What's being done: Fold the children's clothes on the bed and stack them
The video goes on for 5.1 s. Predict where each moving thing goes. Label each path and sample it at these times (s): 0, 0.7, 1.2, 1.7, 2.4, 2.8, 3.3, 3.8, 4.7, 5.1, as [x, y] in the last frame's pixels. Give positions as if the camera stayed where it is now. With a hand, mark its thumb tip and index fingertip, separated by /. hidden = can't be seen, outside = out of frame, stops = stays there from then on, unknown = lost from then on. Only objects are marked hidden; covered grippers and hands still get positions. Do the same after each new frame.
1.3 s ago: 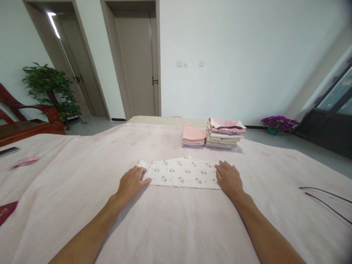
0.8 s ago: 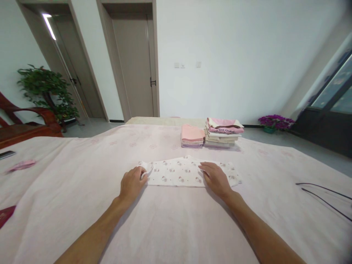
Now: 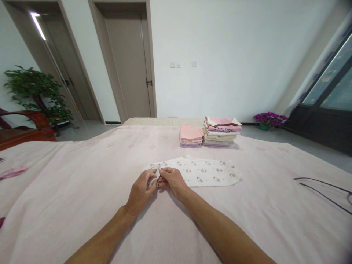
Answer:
white patterned children's pants: [190, 172] [191, 172] [183, 171] [196, 168] [203, 172] stops
left hand: [154, 181]/[156, 179] [151, 179]/[154, 168] [162, 180]/[158, 164] [170, 180]/[171, 166] [174, 183]/[183, 177] [178, 184]/[184, 183] [179, 185]/[184, 186] [177, 187]/[183, 188] [181, 187]/[182, 189] [184, 185]/[182, 188]
right hand: [158, 170]/[158, 173] [155, 176]/[157, 172] [180, 151]/[181, 149] [205, 140]/[206, 137] [230, 166]/[225, 160] [230, 168]/[226, 163] [231, 170]/[228, 165] [232, 171]/[228, 165] [231, 171]/[230, 166] [216, 173]/[213, 163]

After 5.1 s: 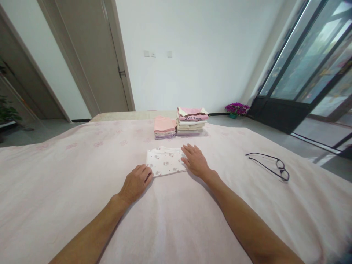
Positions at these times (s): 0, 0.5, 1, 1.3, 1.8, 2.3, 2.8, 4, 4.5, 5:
white patterned children's pants: [171, 161] [171, 161] [174, 162] [174, 161] [153, 167] [152, 168] [152, 168] [149, 167] [160, 161] [165, 161]
left hand: [152, 174]/[151, 177] [151, 166]/[149, 172] [151, 155]/[147, 157] [151, 154]/[147, 155] [126, 161]/[122, 155] [158, 165]/[160, 156] [140, 157]/[139, 151] [127, 165]/[126, 160] [162, 155]/[156, 145] [158, 159]/[161, 153]
right hand: [183, 158]/[182, 150] [194, 151]/[192, 147] [197, 154]/[203, 148] [196, 155]/[203, 150] [178, 161]/[183, 149] [162, 167]/[162, 156] [164, 168]/[165, 157] [154, 181]/[152, 168] [166, 152]/[160, 155] [173, 161]/[170, 154]

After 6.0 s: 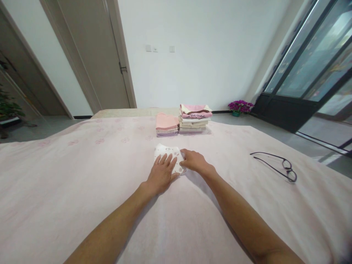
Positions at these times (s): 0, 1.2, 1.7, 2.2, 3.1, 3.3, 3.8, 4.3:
white patterned children's pants: [170, 157] [166, 158] [159, 115] [166, 116] [165, 120] [164, 121] [166, 119] [166, 119]
left hand: [178, 173]/[177, 160] [160, 154]/[159, 152] [140, 151]/[138, 147] [142, 152]/[143, 147] [142, 152]/[144, 148] [143, 152]/[145, 149] [142, 152]/[145, 149] [149, 163]/[152, 157]
right hand: [183, 164]/[181, 154] [179, 159]/[177, 153] [164, 114]/[163, 110] [171, 115]/[171, 114] [160, 120]/[162, 115] [161, 124]/[162, 119] [175, 128]/[175, 121] [177, 142]/[177, 137]

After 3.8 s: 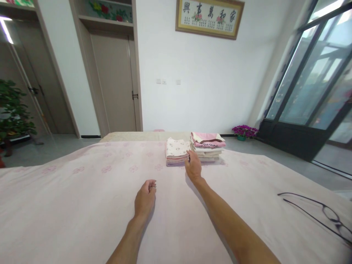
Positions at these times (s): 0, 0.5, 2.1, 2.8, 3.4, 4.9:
white patterned children's pants: [178, 147] [178, 147] [176, 144] [166, 179] [166, 183] [157, 210]
pink children's garment: [177, 157] [177, 157] [171, 155] [155, 207] [152, 175] [152, 175]
cream striped children's garment: [176, 161] [176, 161] [172, 159] [160, 209] hidden hidden
lavender children's garment: [176, 164] [176, 164] [172, 163] [166, 210] hidden hidden
left hand: [153, 188]/[155, 183] [161, 205]/[164, 195] [152, 202]/[158, 196] [133, 195]/[134, 185] [128, 195]/[132, 185] [135, 200]/[144, 180]
right hand: [188, 158]/[187, 151] [189, 174]/[189, 168] [179, 149]/[181, 147] [182, 185]/[192, 171] [179, 200]/[176, 197] [174, 202]/[171, 204]

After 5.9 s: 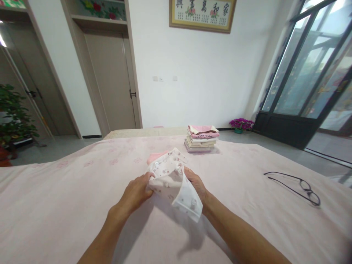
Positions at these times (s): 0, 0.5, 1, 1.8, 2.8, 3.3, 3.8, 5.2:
white patterned children's pants: [173, 183] [145, 176] [109, 185] [25, 204] stops
pink children's garment: [155, 158] [155, 158] [155, 158] [155, 183] [132, 171] [102, 177] [65, 184] [65, 184]
cream striped children's garment: hidden hidden hidden hidden [169, 171] [169, 171] [149, 185] [147, 180]
left hand: [150, 190]/[155, 180] [112, 162]/[114, 157] unknown
right hand: [178, 168]/[172, 172] [181, 164]/[176, 168] [181, 170]/[182, 162] [177, 178]/[174, 175] [183, 170]/[179, 167] [183, 172]/[183, 165] [167, 181]/[164, 180] [174, 179]/[174, 183]

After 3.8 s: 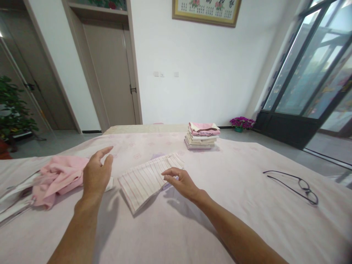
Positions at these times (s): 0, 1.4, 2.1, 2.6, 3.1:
cream striped children's garment: [149, 181] [146, 176] [154, 172] hidden hidden
lavender children's garment: [167, 186] [167, 186] [167, 186] [167, 186] [165, 170]
left hand: [111, 156]/[111, 148] [110, 165]/[108, 156] [155, 178]/[153, 176] unknown
right hand: [167, 178]/[163, 177] [173, 176]/[174, 179] [179, 168]/[175, 168] [183, 161]/[181, 160] [178, 169]/[178, 168]

